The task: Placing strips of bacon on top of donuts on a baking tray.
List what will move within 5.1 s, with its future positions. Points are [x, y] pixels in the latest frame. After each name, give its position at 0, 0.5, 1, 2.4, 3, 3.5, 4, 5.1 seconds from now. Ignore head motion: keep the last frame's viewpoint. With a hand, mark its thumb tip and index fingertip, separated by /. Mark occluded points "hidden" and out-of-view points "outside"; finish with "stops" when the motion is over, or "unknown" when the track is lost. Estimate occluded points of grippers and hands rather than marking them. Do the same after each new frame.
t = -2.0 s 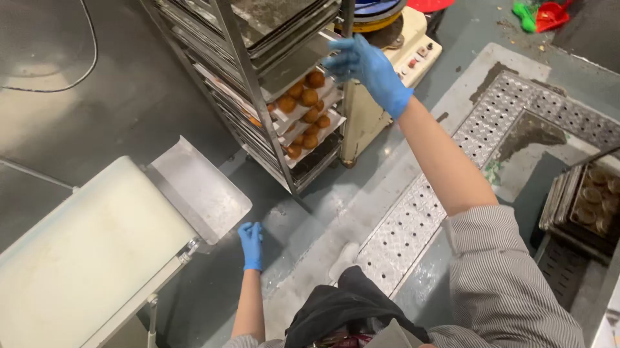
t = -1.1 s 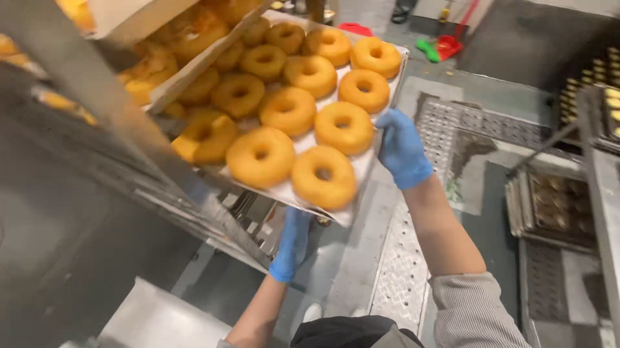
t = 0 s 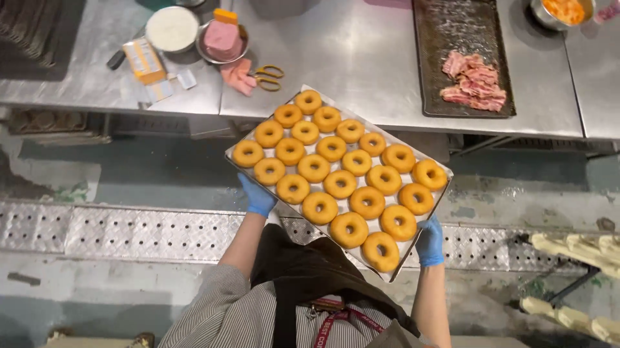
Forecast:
baking tray of donuts: [337, 179] [406, 102] [407, 64] outside stops
left hand: [239, 171]/[258, 156] [330, 111]/[324, 113] [351, 127]/[340, 128] [431, 70]/[428, 56] [431, 68]/[427, 54] [498, 41]/[499, 25] [552, 84]/[553, 72] [524, 93]/[521, 91]
right hand: [421, 225]/[422, 203] [441, 182]/[441, 178] [552, 125]/[561, 122] [609, 71]/outside [607, 80]/[615, 75] [566, 95]/[575, 84] [562, 97]/[576, 87] [532, 94]/[534, 96]

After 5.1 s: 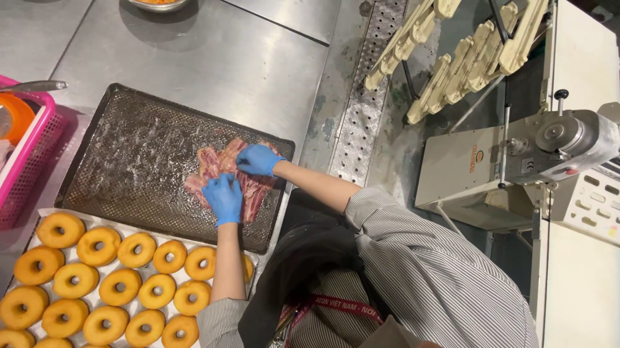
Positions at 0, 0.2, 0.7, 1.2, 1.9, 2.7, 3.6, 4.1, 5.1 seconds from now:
bacon strip: hidden hidden [229, 170] [232, 185] [221, 204] [227, 227] [247, 222] stops
bacon strip: hidden hidden [221, 187] [229, 213] [181, 326] [201, 303] [219, 258] [236, 277] [236, 277]
bacon strip: hidden hidden hidden hidden [223, 142] [223, 142] [223, 142] [230, 137] [233, 223]
left hand: [233, 178]/[230, 179] [237, 184]/[235, 183] [229, 187]/[226, 188] [241, 201]/[236, 199] [190, 270]/[188, 280] [203, 245]/[200, 252] [215, 226]/[210, 230] [211, 235]/[208, 241] [245, 188]/[232, 185]
right hand: [238, 168]/[240, 165] [238, 171]/[236, 164] [239, 147]/[241, 143] [234, 162]/[236, 160] [225, 179]/[227, 173] [214, 197]/[204, 196] [243, 136]/[238, 128] [243, 136]/[244, 132] [230, 158]/[227, 158]

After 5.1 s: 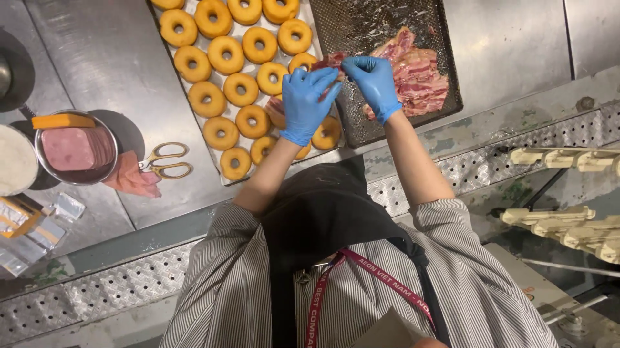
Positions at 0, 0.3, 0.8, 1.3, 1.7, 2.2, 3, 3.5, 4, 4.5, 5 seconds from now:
bacon strip: [334, 64] [308, 87] [303, 94] [302, 73] [287, 83] [288, 81] [300, 88] stops
bacon strip: [325, 66] [306, 88] [292, 95] [228, 101] [259, 92] [265, 95] [268, 103] stops
bacon strip: hidden hidden hidden hidden hidden [379, 75] [373, 82] [343, 96] [279, 110] [266, 104] [265, 127]
bacon strip: hidden hidden hidden hidden hidden hidden [372, 83] [342, 92] [284, 95] [273, 89] [275, 109]
bacon strip: hidden hidden hidden hidden hidden hidden [372, 83] [341, 92] [283, 95] [272, 89] [274, 109]
left hand: [339, 86]/[336, 72] [314, 90]/[315, 83] [284, 89]/[282, 89] [234, 95]/[231, 97] [263, 94]/[261, 92] [257, 88]/[253, 89] [263, 90]/[257, 83] [328, 91]/[328, 78] [284, 104]/[281, 96] [272, 101]/[271, 97] [277, 107]/[270, 107]
right hand: [347, 64]/[343, 63] [318, 96]/[315, 78] [322, 79]/[321, 78] [319, 72]/[321, 71] [314, 72]/[316, 69] [314, 76]/[317, 63] [388, 76]/[393, 72] [359, 84]/[358, 78] [291, 96]/[292, 86] [282, 96]/[279, 90] [281, 109]/[278, 104]

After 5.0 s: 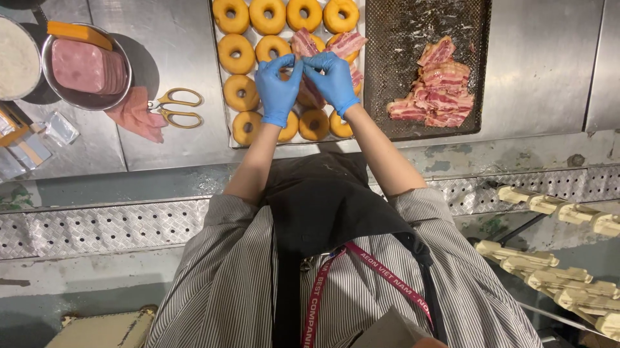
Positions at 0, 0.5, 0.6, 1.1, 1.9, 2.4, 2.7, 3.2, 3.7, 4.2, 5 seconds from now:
bacon strip: [300, 64] [296, 68] [297, 66] [316, 75] [342, 119] [331, 119] [323, 119] stops
bacon strip: [298, 64] [294, 68] [295, 66] [292, 74] [268, 72] [296, 78] [296, 80] [299, 84] [311, 81] [337, 91] [296, 119]
bacon strip: [297, 64] [293, 67] [294, 65] [288, 73] [269, 70] [296, 76] [295, 79] [297, 83] [291, 83] [247, 83] [244, 96]
left hand: [302, 62]/[295, 60] [293, 68]/[289, 63] [296, 69]/[290, 63] [281, 72]/[277, 71] [264, 76]/[264, 76] [291, 83]/[291, 80] [293, 83]/[293, 79] [298, 86]/[293, 82] [283, 81]/[279, 81] [234, 88]/[231, 92] [242, 98]/[241, 98]
right hand: [304, 67]/[303, 61] [302, 70]/[305, 64] [300, 72]/[305, 62] [328, 65]/[330, 63] [354, 108]/[358, 105] [317, 87]/[321, 70] [297, 90]/[301, 73] [302, 89]/[302, 77] [320, 75]/[321, 70] [339, 87]/[344, 86] [310, 113]/[315, 101]

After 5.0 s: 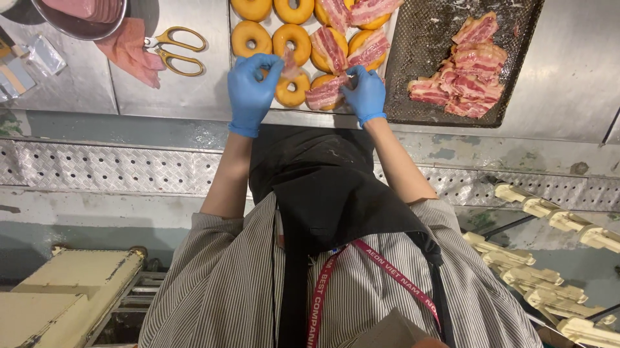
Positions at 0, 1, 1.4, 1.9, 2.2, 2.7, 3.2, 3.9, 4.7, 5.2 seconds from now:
bacon strip: [326, 92] [584, 101] stops
bacon strip: [289, 64] [283, 92] [297, 89] [543, 94] stops
bacon strip: hidden hidden hidden hidden [453, 80] [448, 64] [486, 73] [492, 37] [528, 38] outside
bacon strip: hidden hidden hidden hidden hidden [469, 65] [552, 76] [556, 45] outside outside
bacon strip: hidden hidden hidden hidden hidden [447, 64] [479, 67] [476, 31] outside outside
left hand: [278, 61]/[277, 60] [269, 71]/[263, 72] [288, 87]/[287, 86] [263, 67]/[258, 62] [294, 61]/[287, 49] [373, 26]/[371, 18] [468, 66]/[481, 48] [458, 36]/[455, 28] outside outside
right hand: [341, 87]/[349, 75] [433, 97]/[442, 89] [415, 79]/[425, 70] [486, 94]/[497, 90] [469, 85]/[476, 81] [446, 73]/[453, 75] [483, 72]/[488, 66] [512, 32]/[530, 19] [556, 30]/[553, 30] outside

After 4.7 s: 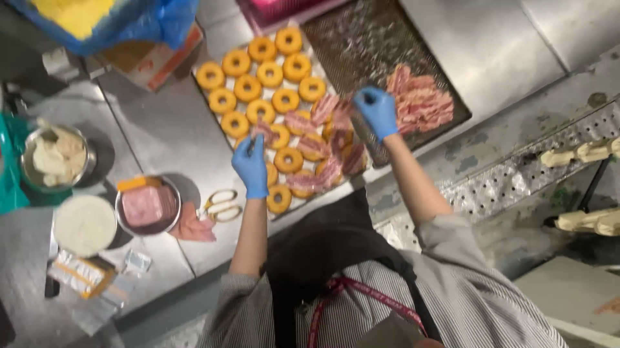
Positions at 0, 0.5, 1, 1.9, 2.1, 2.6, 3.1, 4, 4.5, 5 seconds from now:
bacon strip: [343, 112] [325, 77] [319, 66] [338, 79] stops
bacon strip: [263, 131] [258, 129] [256, 134] [304, 122] [331, 86] [313, 92] [310, 96] stops
bacon strip: [262, 131] [255, 131] [255, 136] [283, 134] [262, 136] [258, 135] [296, 112] [268, 115] [276, 112] [276, 112]
bacon strip: hidden hidden hidden [421, 66] [421, 66] [421, 66] [421, 66] [413, 75] [370, 83] [312, 144]
left hand: [260, 137]/[256, 136] [257, 138]/[254, 138] [259, 143]/[256, 145] [271, 139]/[267, 134] [259, 144]/[254, 140] [256, 146]/[252, 138] [285, 112]/[284, 114] [261, 121]/[259, 123] [304, 116]/[298, 111] [315, 140]/[305, 131]
right hand: [355, 96]/[358, 95] [334, 60]/[334, 57] [316, 49]/[319, 34] [316, 106]/[314, 103] [334, 86]/[335, 81] [323, 79]/[323, 74] [378, 91]/[379, 80] [407, 89]/[414, 89] [381, 89]/[383, 88] [321, 134]/[319, 134]

